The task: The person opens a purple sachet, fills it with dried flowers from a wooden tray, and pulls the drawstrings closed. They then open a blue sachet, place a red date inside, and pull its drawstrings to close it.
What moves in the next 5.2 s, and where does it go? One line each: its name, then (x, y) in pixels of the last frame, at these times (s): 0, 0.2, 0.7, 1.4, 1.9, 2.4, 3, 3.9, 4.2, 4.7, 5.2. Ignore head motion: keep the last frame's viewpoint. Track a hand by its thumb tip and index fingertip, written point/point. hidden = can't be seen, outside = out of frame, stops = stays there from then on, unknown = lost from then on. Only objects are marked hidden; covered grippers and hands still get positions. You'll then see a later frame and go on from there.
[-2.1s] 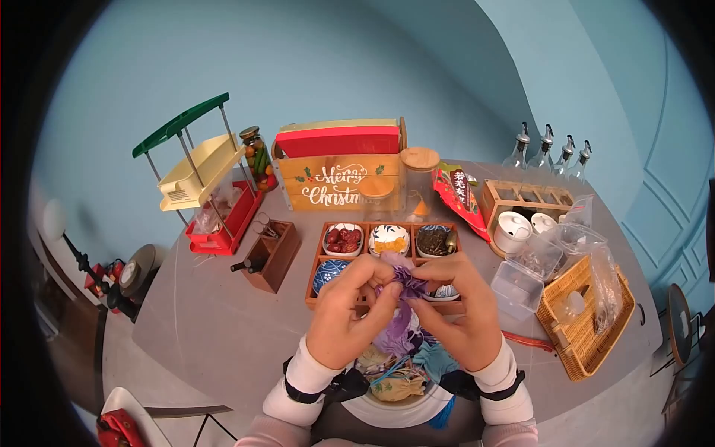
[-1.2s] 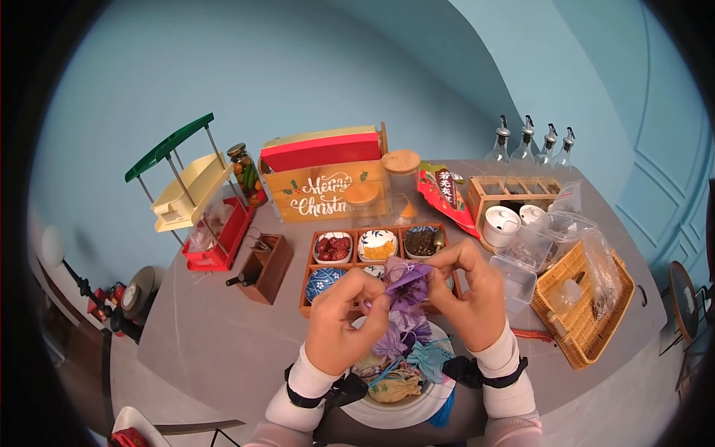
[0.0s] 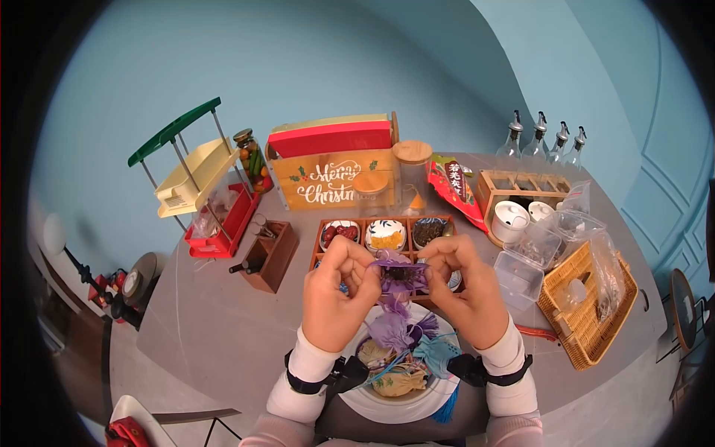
pink and purple drawstring sachet: (399, 278) (404, 277) (410, 284) (395, 270) (350, 265) (376, 282) (400, 319) (396, 279) (397, 274) (406, 265) (373, 264)
left hand: (377, 268)/(367, 267) (380, 273)/(371, 263) (420, 332)/(420, 251) (414, 288)/(410, 247) (356, 271)/(365, 225) (401, 296)/(414, 267) (426, 352)/(445, 309) (418, 301)/(415, 264) (415, 297)/(410, 252) (423, 320)/(409, 246) (390, 286)/(400, 235)
right hand: (430, 277)/(426, 254) (433, 275)/(428, 252) (437, 278)/(434, 251) (437, 269)/(434, 243) (399, 317)/(382, 281) (449, 286)/(431, 279) (449, 293)/(436, 288) (447, 295)/(442, 275) (406, 324)/(396, 305) (414, 294)/(416, 278) (394, 318)/(384, 299)

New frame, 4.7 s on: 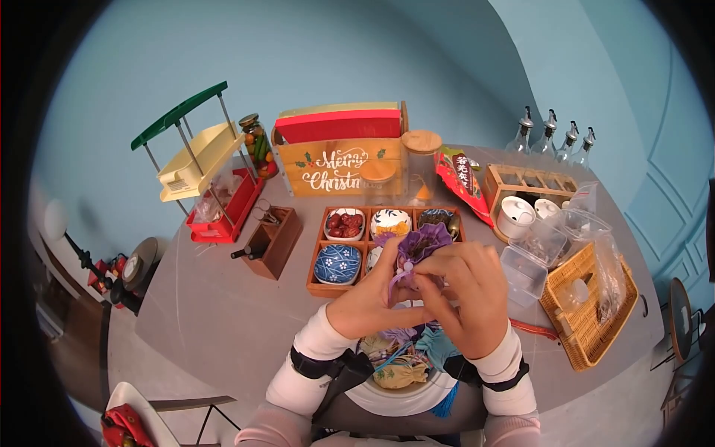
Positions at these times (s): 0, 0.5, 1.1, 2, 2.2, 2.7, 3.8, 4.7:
pink and purple drawstring sachet: (416, 255) (382, 253) (357, 267) (394, 342) (378, 313) (388, 211) (432, 213) (438, 217)
left hand: (430, 312)/(418, 236) (400, 276)/(410, 225) (397, 280)/(385, 245) (421, 381)/(438, 336) (416, 353)/(413, 304) (391, 225)/(386, 201) (423, 198)/(423, 187) (433, 194)/(434, 186)
right hand: (423, 285)/(427, 268) (401, 309)/(392, 289) (461, 291)/(462, 279) (441, 316)/(433, 309) (440, 328)/(436, 321) (483, 318)/(481, 312) (474, 329)/(474, 321) (473, 331)/(474, 322)

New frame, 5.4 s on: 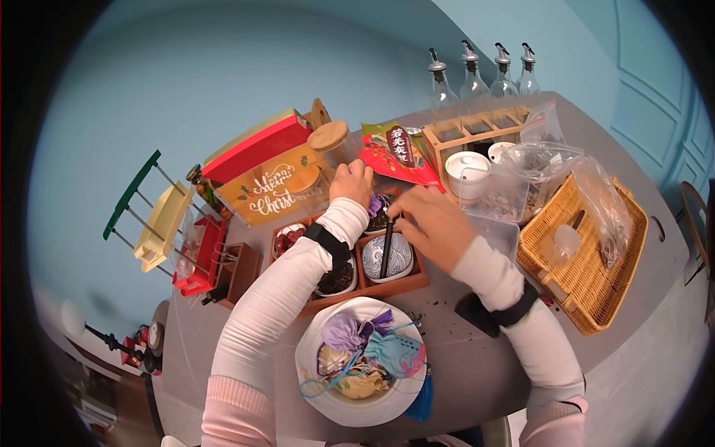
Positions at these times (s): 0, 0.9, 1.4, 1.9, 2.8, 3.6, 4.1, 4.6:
right hand: (402, 223)/(397, 216) (381, 205)/(385, 181) (379, 197)/(378, 188) (377, 196)/(378, 191) (380, 196)/(379, 192) (379, 197)/(380, 193) stops

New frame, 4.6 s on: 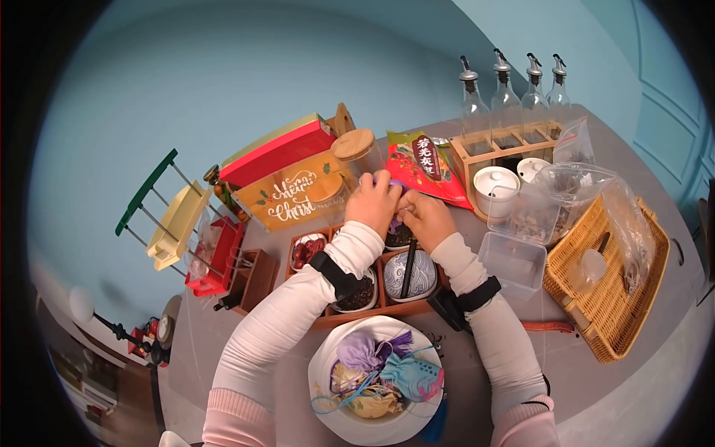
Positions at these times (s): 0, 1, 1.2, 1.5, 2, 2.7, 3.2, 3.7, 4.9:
pink and purple drawstring sachet: (397, 217) (392, 219) (393, 220) (394, 215) (390, 213) (386, 214) (346, 260) (224, 379) (245, 372)
left hand: (388, 201)/(390, 192) (384, 200)/(387, 191) (385, 200)/(387, 192) (383, 199)/(386, 189) (376, 201)/(378, 193) (374, 221)/(377, 196) (353, 290)/(350, 249) (256, 406)/(262, 359) (262, 387)/(259, 363)
right hand: (400, 213)/(400, 209) (401, 214)/(400, 211) (402, 212)/(402, 208) (402, 208)/(403, 204) (403, 209)/(401, 207) (396, 208)/(395, 207) (340, 230)/(329, 213) (272, 361)/(258, 340) (435, 364)/(430, 351)

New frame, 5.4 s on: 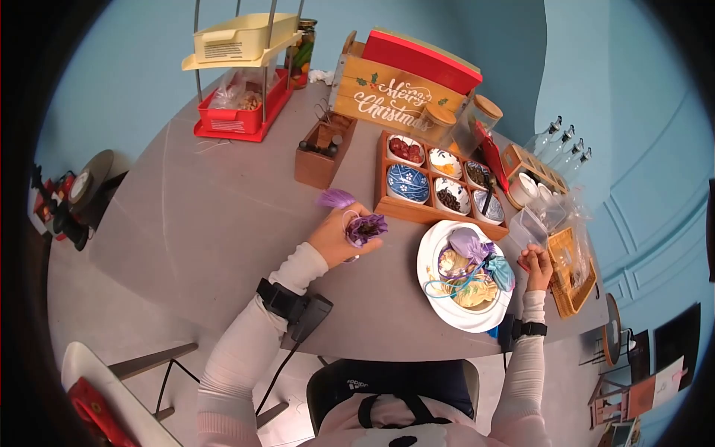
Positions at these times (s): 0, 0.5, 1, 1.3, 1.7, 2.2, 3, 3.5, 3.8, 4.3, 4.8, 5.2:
pink and purple drawstring sachet: (363, 229) (361, 228) (346, 224) (345, 223) (350, 241) (362, 241) stops
blue drawstring sachet: (500, 272) (500, 272) (500, 272) (500, 272) (500, 272) (497, 268) (542, 222) (528, 214) (521, 183) (525, 191) (523, 193) (523, 199)
left hand: (381, 247)/(370, 227) (379, 247)/(363, 221) (355, 237)/(338, 216) (345, 239)/(337, 209) (349, 249)/(345, 225) (393, 221)/(390, 175) (546, 230)/(535, 217) (533, 219)/(530, 199) (518, 201)/(517, 185) (528, 212)/(527, 201) (523, 200)/(522, 190) (522, 209)/(521, 199)
right hand: (531, 251)/(529, 247) (526, 255)/(524, 251) (523, 248)/(519, 244) (525, 245)/(522, 243) (523, 247)/(517, 242) (499, 279)/(501, 254) (549, 237)/(556, 207) (536, 223)/(545, 191) (545, 220)/(561, 188) (535, 209)/(547, 201) (542, 204)/(552, 202) (539, 207)/(548, 197)

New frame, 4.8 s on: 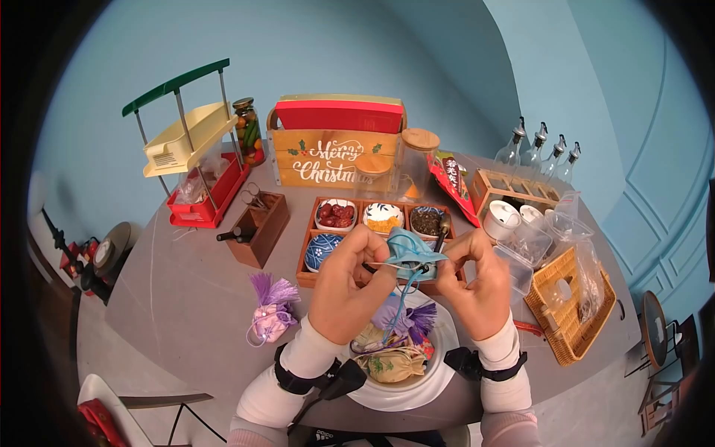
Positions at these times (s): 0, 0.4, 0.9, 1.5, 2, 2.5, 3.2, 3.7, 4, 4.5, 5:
blue drawstring sachet: (411, 255) (412, 263) (418, 270) (403, 265) (411, 265) (405, 261) (406, 254) (392, 264) (400, 270) (409, 272) (413, 274)
left hand: (393, 270)/(383, 260) (402, 280)/(393, 268) (402, 281)/(391, 265) (391, 264)/(383, 257) (402, 277)/(400, 269) (387, 263)/(380, 254) (394, 266)/(392, 255) (374, 252)/(368, 241) (380, 257)/(377, 246) (389, 265)/(387, 253) (390, 262)/(383, 252)
right hand: (444, 264)/(458, 259) (431, 272)/(441, 256) (436, 269)/(445, 260) (425, 280)/(428, 262) (427, 275)/(432, 260) (438, 284)/(444, 270) (418, 302)/(416, 274) (415, 329)/(412, 303) (437, 309)/(425, 284) (440, 290)/(434, 278) (448, 286)/(442, 275)

